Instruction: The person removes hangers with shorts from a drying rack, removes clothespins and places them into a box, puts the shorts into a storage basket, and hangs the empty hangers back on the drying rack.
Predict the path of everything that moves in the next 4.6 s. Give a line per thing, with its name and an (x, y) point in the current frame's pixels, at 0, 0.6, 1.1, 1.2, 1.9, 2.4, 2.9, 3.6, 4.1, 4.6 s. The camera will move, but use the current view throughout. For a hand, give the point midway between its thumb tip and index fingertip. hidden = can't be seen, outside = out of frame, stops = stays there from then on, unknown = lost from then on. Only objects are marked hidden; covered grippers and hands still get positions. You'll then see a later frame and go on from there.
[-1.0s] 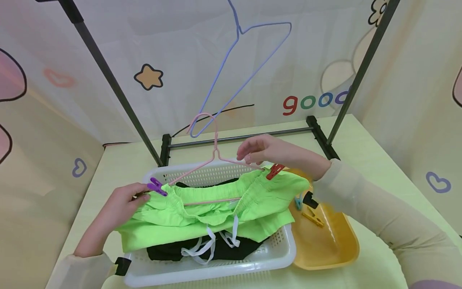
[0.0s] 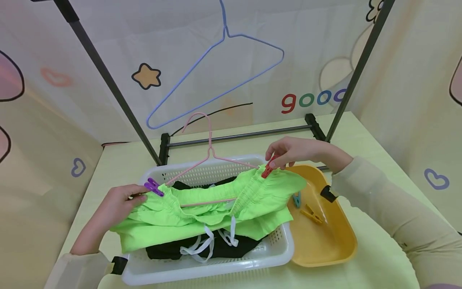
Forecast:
red clothespin: (269, 169) (269, 167) (269, 167) (270, 167) (273, 165) (278, 159) (300, 154) (308, 161) (307, 174) (308, 188)
right hand: (269, 163) (274, 163) (275, 161) (275, 160) (279, 158) (283, 152) (304, 148) (307, 159) (304, 171) (299, 182)

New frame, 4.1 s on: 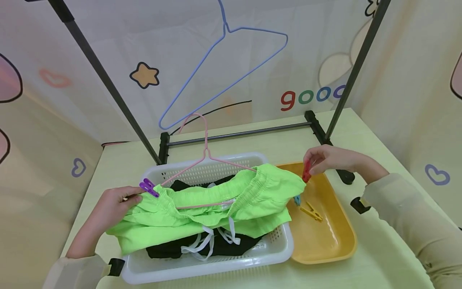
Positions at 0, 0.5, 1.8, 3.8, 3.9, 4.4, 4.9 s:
red clothespin: (307, 172) (308, 186) (312, 196) (307, 196) stops
right hand: (304, 168) (299, 180) (299, 187) unknown

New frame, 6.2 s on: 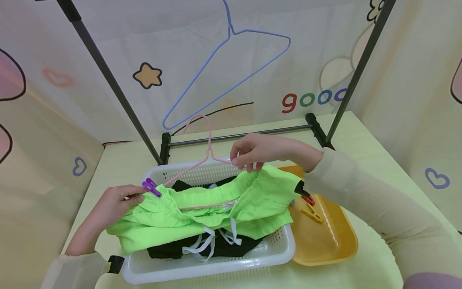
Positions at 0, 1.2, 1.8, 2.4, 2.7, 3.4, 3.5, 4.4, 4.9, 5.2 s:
pink wire hanger: (210, 161) (211, 172) (212, 170) (210, 150) (212, 158) (212, 162) (212, 161) (212, 161) (212, 152) (211, 145)
purple clothespin: (152, 188) (153, 187) (153, 189) (154, 190) (153, 190) (155, 192) (155, 192) (157, 179) (164, 169) (170, 166)
right hand: (237, 163) (198, 171) (176, 168) (163, 175) (159, 181) (156, 183) (157, 182) (160, 169) (167, 158) (172, 156)

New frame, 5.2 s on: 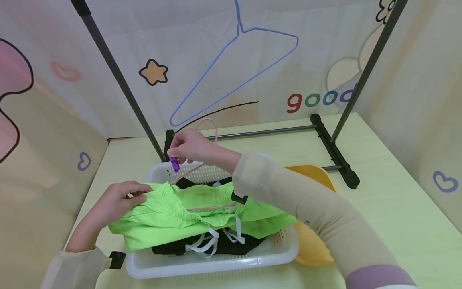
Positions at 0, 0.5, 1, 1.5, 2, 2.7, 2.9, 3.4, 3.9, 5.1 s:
pink wire hanger: (216, 144) (213, 163) stops
purple clothespin: (175, 163) (185, 163) (202, 163) (224, 165) (246, 163) (271, 176) (278, 180) (292, 192) (303, 205) (321, 225)
right hand: (177, 153) (185, 153) (201, 154) (221, 155) (243, 155) (265, 169) (271, 174) (284, 186) (293, 199) (310, 215)

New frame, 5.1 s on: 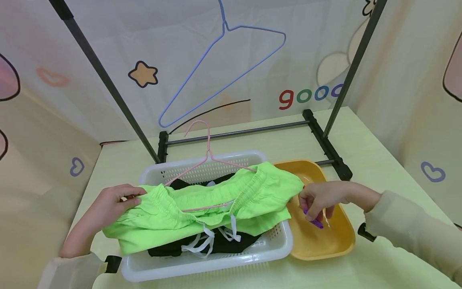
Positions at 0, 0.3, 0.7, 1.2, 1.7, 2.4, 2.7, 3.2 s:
purple clothespin: (314, 220) (311, 223) (309, 227) (308, 230) (305, 233) stops
right hand: (304, 210) (301, 211) (299, 214) (296, 216) (294, 219) (292, 218) (294, 217) (302, 196)

